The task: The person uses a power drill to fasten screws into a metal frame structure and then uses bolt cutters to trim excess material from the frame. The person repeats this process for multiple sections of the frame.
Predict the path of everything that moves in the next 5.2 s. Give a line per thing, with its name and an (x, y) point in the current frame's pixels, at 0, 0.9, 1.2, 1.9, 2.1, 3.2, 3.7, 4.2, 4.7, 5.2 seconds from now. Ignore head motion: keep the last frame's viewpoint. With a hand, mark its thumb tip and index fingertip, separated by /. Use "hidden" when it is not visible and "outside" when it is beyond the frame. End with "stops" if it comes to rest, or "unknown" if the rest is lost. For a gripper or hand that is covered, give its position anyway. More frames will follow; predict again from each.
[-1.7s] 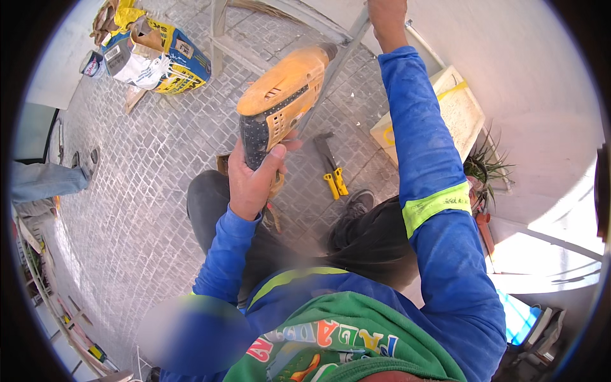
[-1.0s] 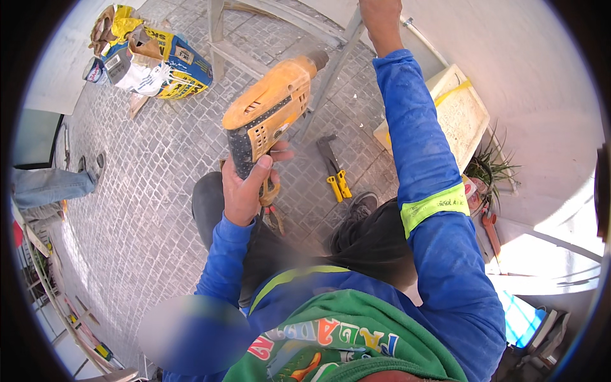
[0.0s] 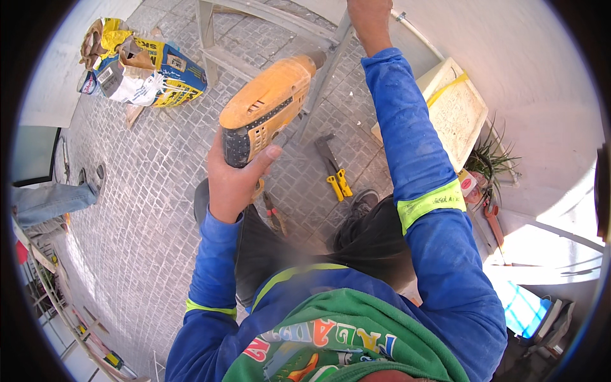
orange power drill: (267, 103) (165, 143) (183, 159) (190, 132) (223, 140) (269, 120) (267, 120) (269, 119) stops
left hand: (277, 144)/(257, 125) (165, 167)/(160, 155) (180, 172)/(186, 169) (184, 169)/(185, 148) (215, 186)/(210, 153) (273, 160)/(265, 133) (272, 162)/(261, 134) (272, 164)/(260, 135) (279, 160)/(263, 128) (278, 162)/(266, 130)

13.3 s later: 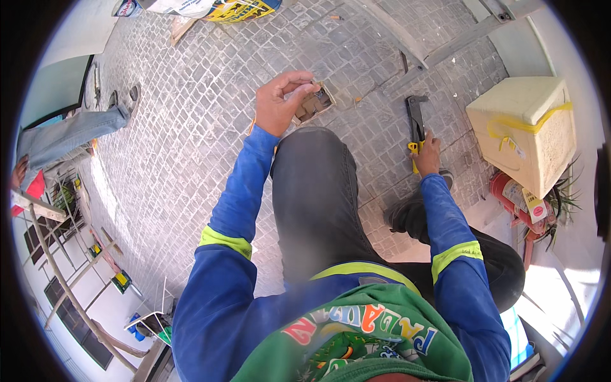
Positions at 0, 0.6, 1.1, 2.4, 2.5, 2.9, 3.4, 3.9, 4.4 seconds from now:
yellow-handled rivet gun: (417, 134) (413, 128) (415, 138) (399, 126) (399, 126) (399, 128) (399, 131) (418, 96) (451, 91)
small silver rivet: hidden hidden hidden (350, 36) (349, 29) (363, 33) (371, 45) (450, 11) (472, 9)
left hand: (307, 87)/(309, 77) (301, 89)/(303, 85) (310, 103)/(312, 103) (337, 35)/(337, 29) (333, 31)/(331, 25) (346, 34)/(345, 27) (361, 42)/(361, 31) (386, 135)/(374, 106) (421, 115)/(403, 64)
right hand: (411, 152)/(430, 131) (405, 145)/(421, 132) (408, 156)/(423, 139) (408, 123)/(389, 115) (412, 122)/(387, 110) (417, 126)/(385, 110) (413, 131)/(383, 112) (414, 115)/(402, 93) (447, 120)/(436, 82)

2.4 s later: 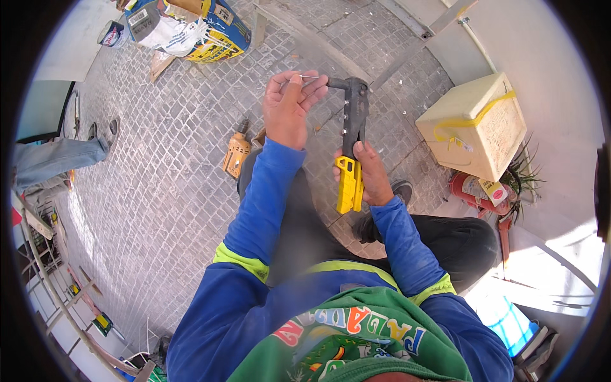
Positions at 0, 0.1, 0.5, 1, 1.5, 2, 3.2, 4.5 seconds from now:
yellow-handled rivet gun: (352, 145) (352, 145) (353, 146) (352, 148) (364, 118) (390, 108) (410, 99) (402, 99)
small silver rivet: (307, 76) (307, 71) (317, 74) (323, 82) (385, 44) (402, 38) hidden hidden
left hand: (298, 76)/(297, 72) (295, 73)/(293, 69) (305, 76)/(304, 70) (316, 80)/(315, 72) (340, 150)/(329, 130) (367, 132)/(350, 94) (411, 78)/(404, 77) (422, 72)/(417, 84)
right hand: (359, 141)/(344, 138) (362, 139)/(341, 134) (366, 141)/(340, 134) (363, 145)/(338, 136) (364, 134)/(352, 118) (388, 132)/(378, 104) (386, 135)/(433, 93) (416, 124)/(417, 121)

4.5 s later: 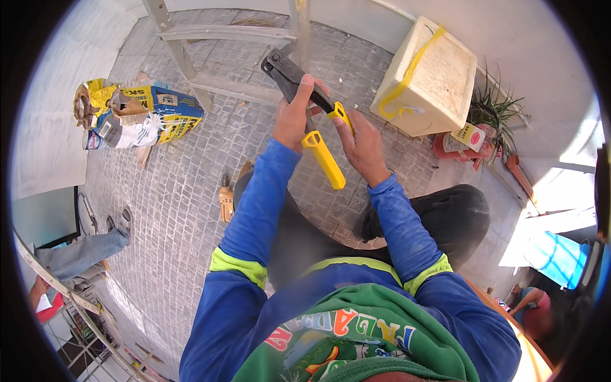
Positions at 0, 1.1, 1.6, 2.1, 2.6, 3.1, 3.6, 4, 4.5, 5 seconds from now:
left hand: (307, 77)/(318, 86) (333, 97)/(320, 90) (324, 96)/(325, 97) (326, 89)/(325, 92) (332, 85)/(322, 89) (303, 120)/(302, 110) (325, 91)/(330, 91) (326, 83)/(325, 91) (327, 114)/(315, 104) (327, 95)/(329, 92)
right hand: (336, 120)/(341, 116) (339, 119)/(337, 124) (346, 113)/(346, 118) (325, 152)/(342, 123) (334, 127)/(339, 121) (347, 114)/(349, 113) (321, 154)/(344, 113) (329, 141)/(345, 117) (339, 119)/(341, 111) (340, 115)/(346, 108)

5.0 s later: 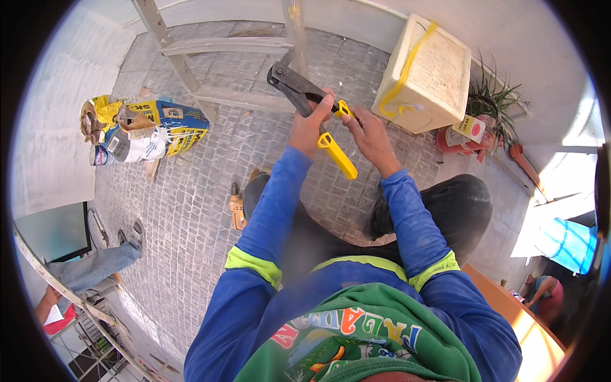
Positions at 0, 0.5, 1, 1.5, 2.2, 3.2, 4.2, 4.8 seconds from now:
yellow-handled rivet gun: (312, 107) (313, 104) (312, 104) (309, 129) (390, 83) (378, 89) (379, 93) (376, 95)
left hand: (327, 99)/(330, 96) (327, 93)/(328, 96) (335, 100)/(323, 94) (293, 137)/(292, 109) (275, 32)/(277, 32) (271, 32)/(276, 30) (283, 54)/(272, 56) (290, 57)/(286, 57)
right hand: (341, 117)/(346, 110) (337, 148)/(340, 126) (334, 139)/(347, 121) (357, 151)/(364, 129) (427, 124)/(435, 119) (413, 122)/(422, 114) (410, 126)/(422, 118) (409, 128)/(421, 119)

